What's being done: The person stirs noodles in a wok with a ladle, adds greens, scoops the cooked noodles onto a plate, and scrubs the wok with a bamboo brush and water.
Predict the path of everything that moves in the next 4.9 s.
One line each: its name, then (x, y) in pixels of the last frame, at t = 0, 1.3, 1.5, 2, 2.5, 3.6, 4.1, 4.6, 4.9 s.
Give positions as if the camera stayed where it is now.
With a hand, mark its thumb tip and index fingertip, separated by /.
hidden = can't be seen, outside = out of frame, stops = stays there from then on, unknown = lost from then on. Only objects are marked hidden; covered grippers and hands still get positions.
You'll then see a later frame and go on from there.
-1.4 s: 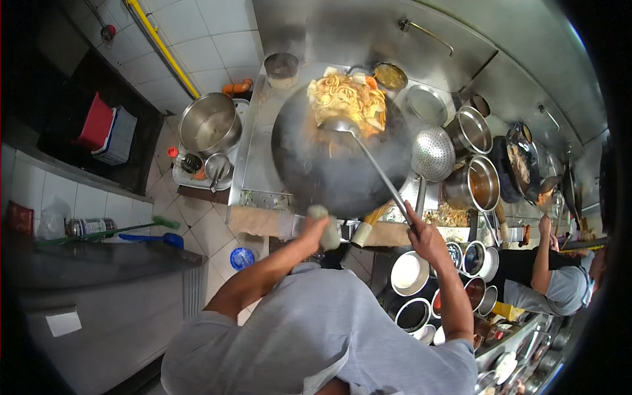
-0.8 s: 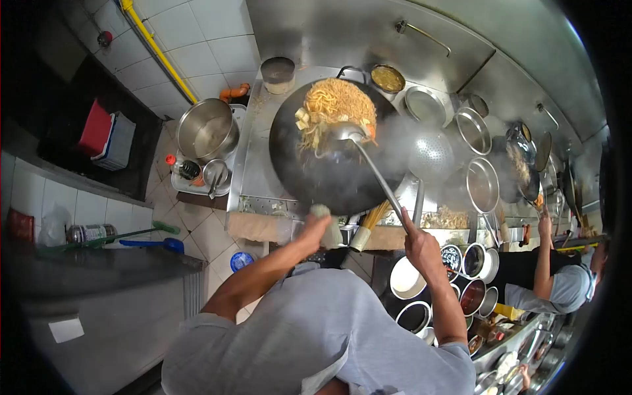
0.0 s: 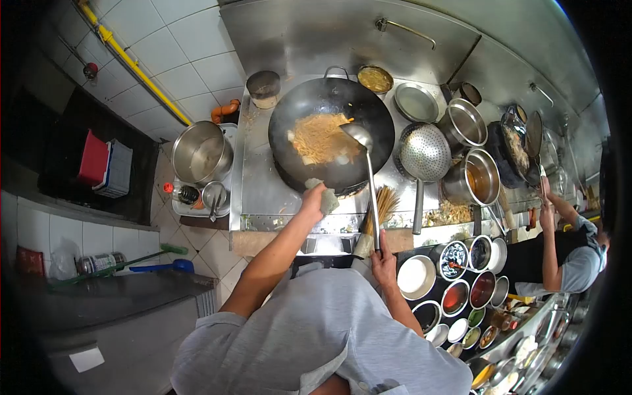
long steel ladle: (371, 176) (405, 203) stops
grey-green cloth: (323, 196) (273, 244) (272, 246) (272, 246) (265, 238) (268, 277) (274, 273) (265, 252) (249, 253)
handful of chopped greens: hidden hidden hidden hidden hidden (470, 313) (473, 317) (482, 246) (358, 124)
left hand: (326, 185)/(327, 186) (275, 243)/(259, 238) (275, 244)/(261, 238) (275, 246)/(261, 239) (263, 235)/(266, 231) (263, 270)/(269, 266) (272, 265)/(276, 259) (256, 245)/(270, 243) (246, 245)/(263, 240)
right hand: (373, 255)/(386, 233) (389, 245)/(381, 242) (391, 246)/(384, 242) (391, 245)/(385, 243) (365, 297)/(366, 292) (478, 311)/(476, 311) (479, 318)/(482, 318) (491, 251)/(491, 246) (360, 125)/(364, 126)

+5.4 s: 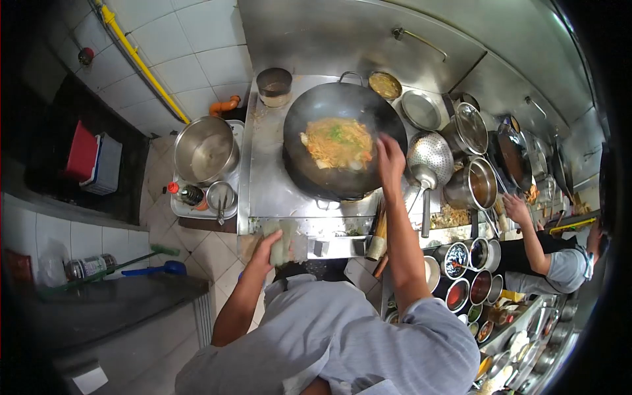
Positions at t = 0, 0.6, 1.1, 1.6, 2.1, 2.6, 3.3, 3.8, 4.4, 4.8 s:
large black wok: (344, 138) (346, 138) (348, 139) (348, 138) (347, 138) (345, 137) (349, 154) (354, 155) (354, 155) (350, 146)
long steel ladle: (415, 200) (411, 208) (480, 209) (485, 204) (449, 188) (354, 150) (375, 175) (376, 190) (379, 189) (395, 172)
grey-green cloth: (278, 242) (337, 200) (337, 200) (338, 200) (341, 199) (341, 198) (338, 229) (338, 220) (338, 219) (335, 205)
stir-fried noodles: (337, 143) (337, 143) (337, 143) (337, 143) (337, 143) (340, 143) (347, 133) (346, 147) (346, 143) (341, 147)
left hand: (279, 232)/(288, 232) (335, 184)/(341, 189) (339, 187)/(340, 188) (341, 189)/(344, 190) (342, 189)/(343, 190) (342, 186)/(342, 186) (340, 222)/(341, 220) (342, 216)/(344, 216) (342, 215)/(344, 212) (339, 197)/(339, 196)
right hand: (380, 145)/(383, 139) (389, 260)/(390, 262) (475, 254)/(489, 240) (499, 232)/(496, 232) (459, 259)/(469, 231) (387, 203)/(385, 176) (414, 243)/(413, 216) (421, 258)/(418, 228) (423, 256)/(420, 224) (421, 247)/(424, 217)

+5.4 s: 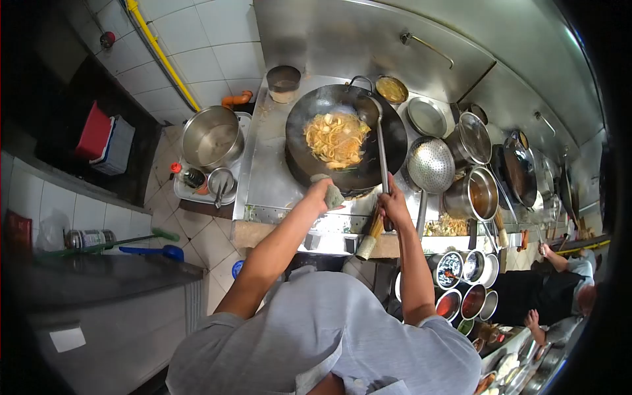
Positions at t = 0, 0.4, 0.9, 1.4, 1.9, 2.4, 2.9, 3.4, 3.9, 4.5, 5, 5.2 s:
large black wok: (346, 137) (346, 139) (343, 165) (349, 144) (347, 137) (346, 136) (343, 151) (350, 154) (348, 152) (346, 136) stops
long steel ladle: (381, 148) (355, 170) (366, 178) (379, 180) (389, 160) (354, 148) (366, 198) (370, 195) (379, 183) (389, 160) (355, 149) (360, 167)
grey-green cloth: (330, 191) (329, 192) (326, 241) (329, 208) (328, 191) (329, 191) (337, 207) (330, 212) (329, 216) (328, 191) stops
stir-fried noodles: (336, 139) (343, 147) (354, 121) (346, 131) (341, 136) (337, 138) (348, 153) (350, 146) (342, 128) (340, 137) (335, 139) (338, 149)
left hand: (333, 182)/(334, 181) (331, 180)/(330, 181) (331, 232)/(332, 227) (333, 207)/(333, 205) (332, 181)/(332, 182) (333, 180)/(334, 181) (337, 191)/(337, 194) (334, 204)/(334, 205) (331, 209)/(332, 207) (332, 181)/(332, 180) stops
right hand: (381, 197)/(388, 172) (400, 225)/(389, 197) (397, 249)/(397, 220) (404, 251)/(404, 222) (380, 216)/(393, 194) (371, 201)/(370, 174) (414, 267)/(409, 237) (408, 274)/(407, 241) (412, 258)/(413, 226) (380, 217)/(394, 195) (372, 202)/(374, 174) (398, 214)/(389, 189)

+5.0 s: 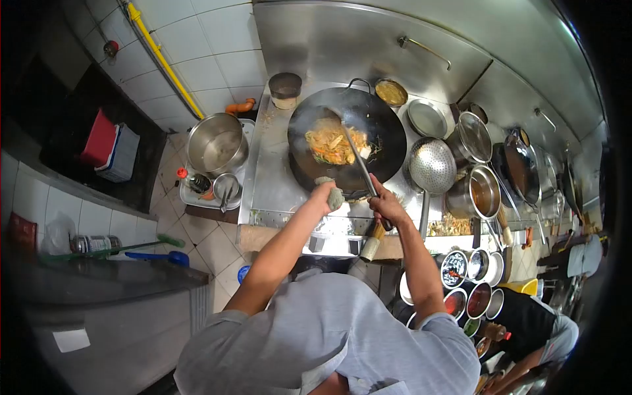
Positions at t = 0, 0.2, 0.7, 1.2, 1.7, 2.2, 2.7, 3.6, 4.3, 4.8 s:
large black wok: (347, 139) (347, 140) (348, 153) (349, 148) (346, 140) (343, 144) (345, 174) (349, 185) (391, 255) (377, 378)
long steel ladle: (355, 151) (361, 169) (377, 183) (371, 186) (394, 155) (377, 178) (399, 173) (385, 222) (371, 339) outside
grey-green cloth: (332, 194) (332, 194) (336, 225) (333, 205) (330, 195) (332, 197) (318, 233) (314, 246) (286, 260) (298, 357)
stir-fried noodles: (337, 143) (340, 152) (355, 129) (346, 143) (341, 139) (334, 147) (344, 150) (347, 183) (396, 241) (385, 356)
left hand: (337, 184)/(335, 184) (336, 183)/(334, 184) (339, 218)/(340, 216) (337, 197)/(337, 199) (333, 184)/(333, 185) (334, 187)/(334, 188) (320, 228)/(322, 223) (321, 241)/(322, 233) (298, 259)/(304, 256) (307, 360)/(315, 357)
right hand: (374, 202)/(375, 175) (400, 213)/(390, 189) (406, 248)/(405, 217) (408, 248)/(403, 217) (405, 221)/(409, 195) (400, 254)/(402, 224) (411, 256)/(417, 224) (405, 266)/(399, 245) (322, 380)/(345, 357) outside

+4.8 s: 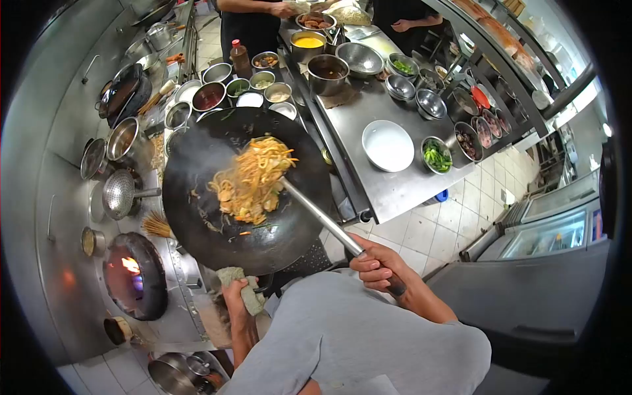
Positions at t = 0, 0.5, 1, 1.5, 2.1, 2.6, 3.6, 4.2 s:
large black wok: (247, 191) (357, 161) (358, 159) (362, 159) (354, 169) (338, 216) (321, 232) (329, 267)
long steel ladle: (311, 205) (427, 165) (468, 147) (452, 161) (440, 154) (437, 162) (441, 189) (368, 283)
grey-green cloth: (243, 288) (360, 245) (370, 244) (373, 243) (373, 263) (357, 297) (358, 294) (356, 321)
stir-fried noodles: (253, 180) (346, 153) (406, 109) (399, 135) (394, 145) stops
left hand: (240, 280)/(242, 270) (364, 238)/(362, 235) (371, 236)/(360, 229) (372, 234)/(364, 229) (371, 253)/(362, 250) (353, 290)/(347, 285) (355, 290)/(344, 280) (357, 316)/(347, 311)
right hand: (363, 261)/(341, 235) (466, 199)/(451, 185) (504, 186)/(487, 170) (477, 194)/(462, 178) (469, 201)/(457, 178) (464, 212)/(457, 186) (462, 266)/(458, 229) (417, 307)/(395, 286)

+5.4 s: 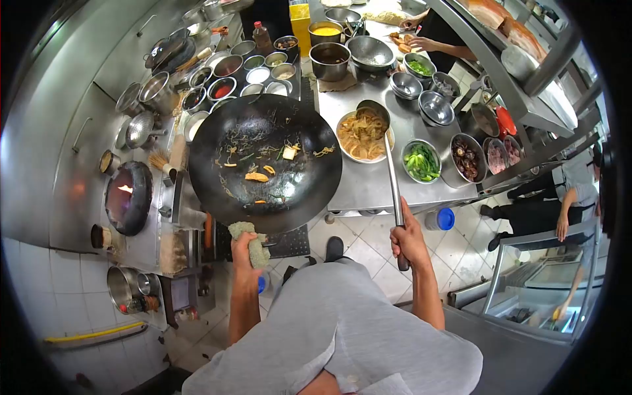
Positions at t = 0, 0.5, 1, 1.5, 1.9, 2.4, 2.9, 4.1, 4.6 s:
large black wok: (265, 163) (276, 143) (286, 124) (303, 114) (304, 111) (309, 110) (304, 98) (280, 88) (194, 147)
long steel ladle: (390, 163) (401, 154) (382, 140) (331, 137) (339, 140) (322, 117) (352, 122) (389, 146) (259, 145)
grey-green cloth: (252, 244) (259, 224) (268, 204) (280, 194) (281, 191) (284, 190) (285, 181) (256, 160) (176, 225)
left hand: (252, 236)/(251, 230) (258, 214)/(257, 209) (271, 194)/(271, 188) (284, 186)/(280, 178) (285, 181)/(281, 174) (289, 181)/(285, 175) (289, 172)/(283, 163) (258, 151)/(251, 144) (172, 214)/(176, 211)
right hand: (395, 234)/(402, 199) (414, 230)/(418, 195) (392, 238)/(401, 206) (381, 210)/(375, 179) (391, 219)/(385, 186) (374, 194)/(365, 160) (391, 196)/(387, 166) (416, 223)/(421, 197) (326, 203)/(318, 183)

